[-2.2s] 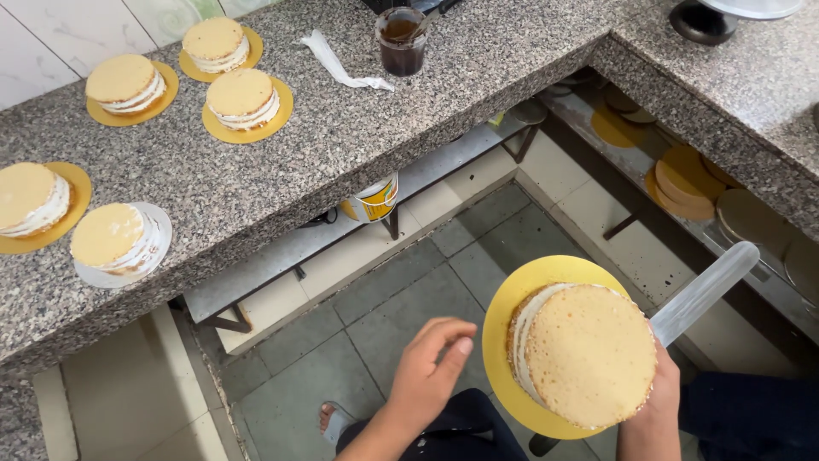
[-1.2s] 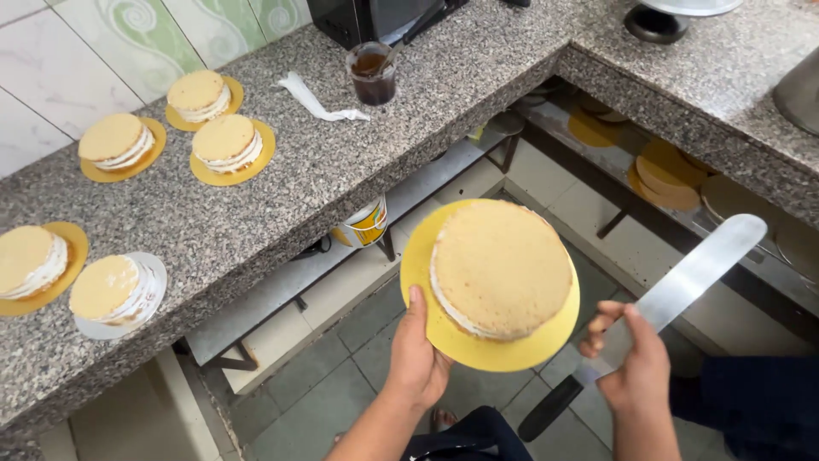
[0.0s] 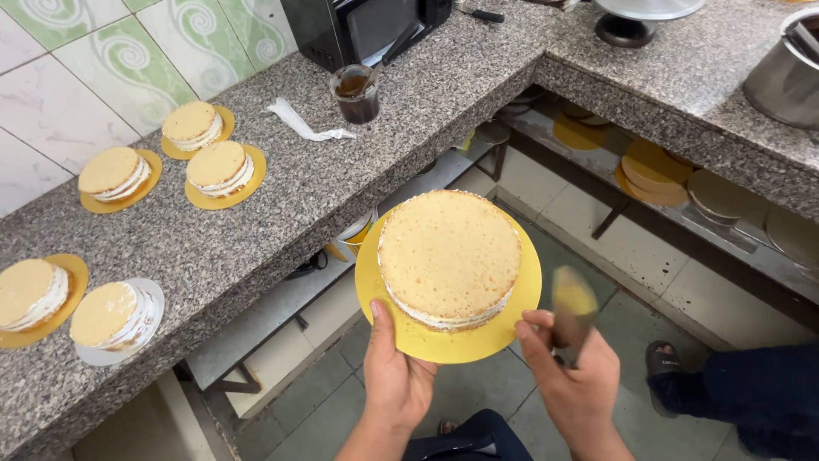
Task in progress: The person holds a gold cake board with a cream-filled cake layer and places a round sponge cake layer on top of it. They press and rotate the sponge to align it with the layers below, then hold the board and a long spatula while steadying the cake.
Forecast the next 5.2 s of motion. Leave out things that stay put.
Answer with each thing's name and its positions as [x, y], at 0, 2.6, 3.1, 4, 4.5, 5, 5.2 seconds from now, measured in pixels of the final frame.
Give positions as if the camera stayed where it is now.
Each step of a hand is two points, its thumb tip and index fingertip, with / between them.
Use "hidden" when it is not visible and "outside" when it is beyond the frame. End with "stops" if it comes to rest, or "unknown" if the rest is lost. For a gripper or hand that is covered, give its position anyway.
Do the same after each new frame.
large layered sponge cake on gold board: [449, 266] [427, 268] [430, 244] [433, 230] [414, 241] [440, 233] [452, 233]
long steel spatula with black handle: [569, 333] hidden outside [413, 442] outside [479, 370] [464, 361]
left hand: [373, 306]/[409, 278] [360, 310]/[393, 283] [359, 290]/[399, 262] [360, 280]/[402, 254] [343, 293]/[381, 262] [363, 284]/[403, 259] [370, 281]/[413, 256]

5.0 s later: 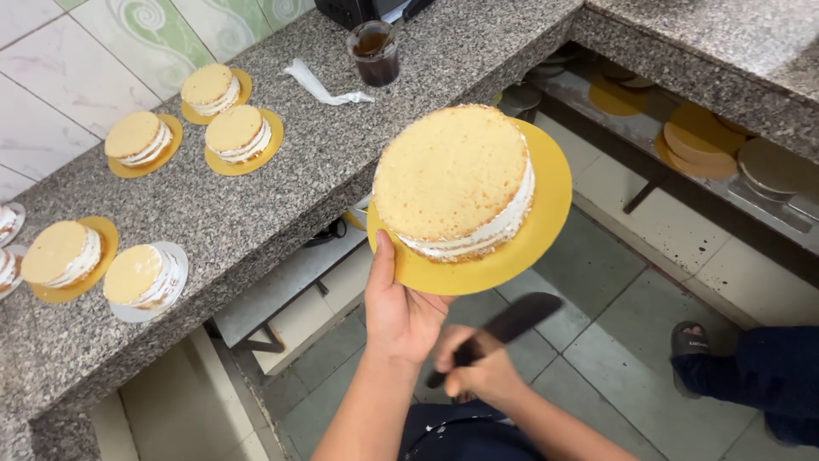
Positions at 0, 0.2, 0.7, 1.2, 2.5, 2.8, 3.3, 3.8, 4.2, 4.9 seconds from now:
large layered sponge cake on gold board: [461, 190] [474, 190] [490, 159] [490, 146] [508, 231] [508, 232] [520, 224] [503, 228] [522, 230] [523, 234]
long steel spatula with black handle: [493, 333] [479, 323] hidden hidden [628, 269] [636, 274] [642, 278] [627, 281] [648, 287] [643, 287]
left hand: [378, 238]/[421, 215] [386, 234]/[432, 212] [395, 209]/[446, 187] [395, 199]/[443, 175] [432, 292]/[460, 279] [472, 303]/[469, 290] [455, 332]/[466, 345] [574, 371]/[606, 330] [535, 372]/[513, 371] [454, 312]/[466, 317]
right hand: [455, 393]/[445, 360] [435, 371]/[417, 307] [419, 395]/[370, 358] [382, 410]/[379, 383] [591, 268]/[570, 245] [591, 274]/[575, 250] [598, 274]/[588, 252] [575, 275]/[565, 258] [586, 280]/[576, 260] [599, 284]/[584, 259]

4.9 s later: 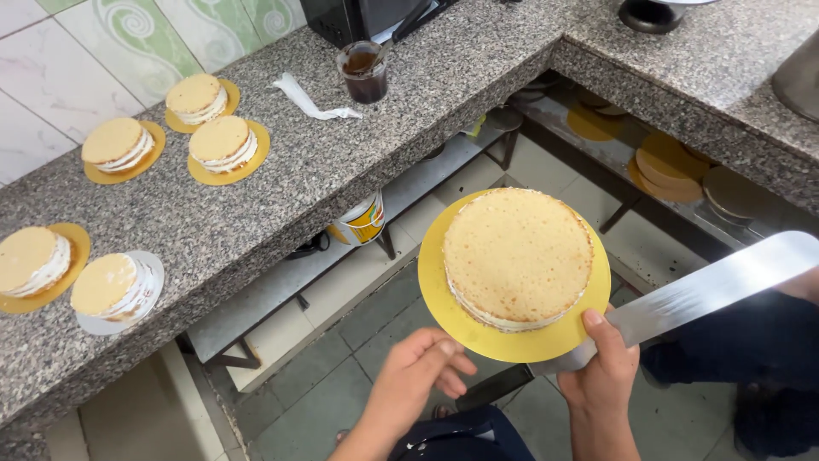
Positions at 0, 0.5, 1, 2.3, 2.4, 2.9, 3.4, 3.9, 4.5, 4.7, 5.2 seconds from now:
large layered sponge cake on gold board: [517, 265] [532, 263] [524, 268] [532, 273] [534, 275] [540, 272] [536, 277] [534, 278] [536, 280] [526, 276] [522, 273]
long steel spatula with black handle: [637, 321] [650, 322] [643, 328] [652, 330] [654, 333] [658, 333] [655, 335] [653, 334] [655, 337] [645, 330] [646, 333]
left hand: [448, 345]/[461, 350] [460, 345]/[455, 337] [500, 341]/[507, 319] outside [376, 440]/[365, 437] [382, 356]/[369, 362] [455, 312]/[447, 292] [451, 304]/[446, 295] outside outside [464, 389]/[459, 375]
right hand: [594, 317]/[578, 291] [611, 317]/[592, 290] [606, 321]/[588, 295] [616, 324]/[593, 293] [618, 327]/[593, 296] [626, 326]/[605, 296] [626, 329]/[602, 303] [624, 331]/[600, 300] [625, 332]/[600, 300] [617, 326]/[595, 299] [611, 327]/[587, 294]

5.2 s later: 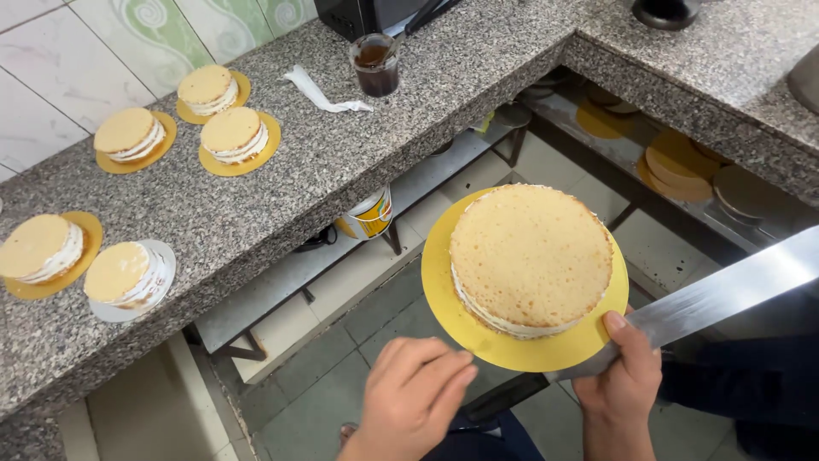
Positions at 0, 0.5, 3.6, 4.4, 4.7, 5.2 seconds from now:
large layered sponge cake on gold board: [529, 266] [529, 272] [540, 270] [502, 262] [449, 222] [433, 223]
long steel spatula with black handle: [650, 327] [651, 337] [677, 349] [646, 315] [619, 386] [529, 388]
left hand: [471, 374]/[466, 360] [505, 343]/[500, 330] outside/[447, 457] [434, 334]/[459, 294] [390, 315]/[416, 271] [378, 321]/[400, 274]
right hand: [616, 320]/[592, 288] [616, 329]/[595, 296] [626, 337]/[608, 308] [655, 328]/[609, 308] [620, 411]/[588, 403] [549, 427]/[525, 403]

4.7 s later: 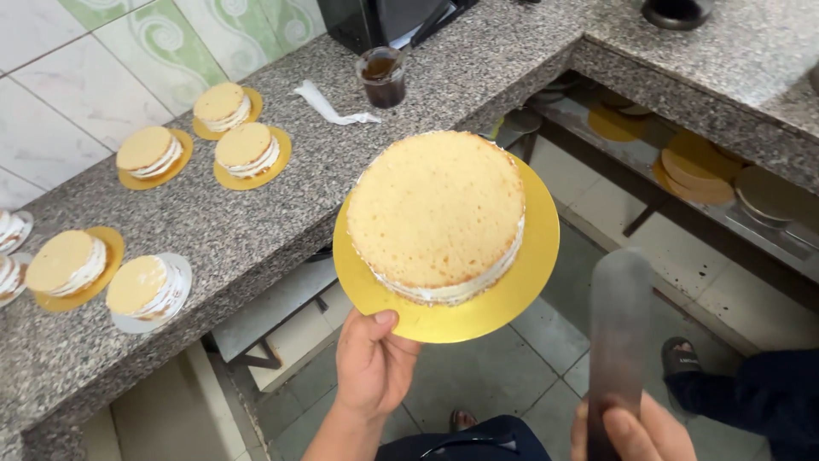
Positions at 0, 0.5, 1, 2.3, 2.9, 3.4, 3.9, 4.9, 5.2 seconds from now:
large layered sponge cake on gold board: [440, 224] [425, 225] [428, 227] [420, 215] [431, 216] [418, 212] [414, 222] [434, 245] [441, 250]
long steel spatula with black handle: [617, 384] [527, 387] [530, 390] [508, 437] [506, 433] hidden hidden [509, 408] [511, 404]
left hand: [385, 314]/[410, 272] [373, 319]/[395, 274] [375, 323]/[396, 275] [378, 314]/[402, 270] [384, 325]/[410, 283] [402, 309]/[414, 277] [410, 311]/[421, 281] [459, 356]/[465, 345] [460, 367]/[470, 349]
right hand: [618, 409]/[588, 402] [546, 425]/[524, 402] [552, 424]/[525, 398] [515, 432]/[548, 438] [523, 427]/[552, 433] unknown

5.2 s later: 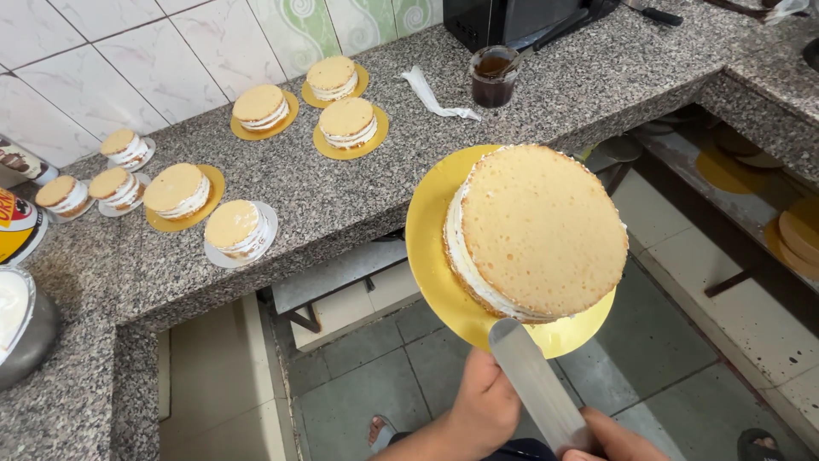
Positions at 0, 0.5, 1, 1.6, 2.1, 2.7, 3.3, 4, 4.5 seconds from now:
large layered sponge cake on gold board: [530, 239] [533, 243] [528, 244] [501, 229] [484, 209] [538, 238] [575, 269] [531, 222] [528, 225]
long steel spatula with black handle: [553, 410] [555, 407] [555, 407] [566, 436] [551, 420] [642, 344] [681, 318] [580, 406] [564, 391]
left hand: [527, 356]/[540, 342] [531, 361]/[547, 338] [529, 358]/[549, 340] [494, 315]/[505, 285] [470, 296]/[480, 259] [517, 330]/[532, 298] [498, 346]/[530, 331] [501, 318]/[519, 297] [499, 320]/[511, 300]
right hand: [567, 455]/[563, 427] [571, 453]/[562, 421] [569, 450]/[562, 423] [580, 437]/[587, 410] [567, 445]/[556, 401] [670, 307]/[624, 286] [683, 263]/[655, 253] [595, 425]/[578, 422] [568, 401]/[562, 424]

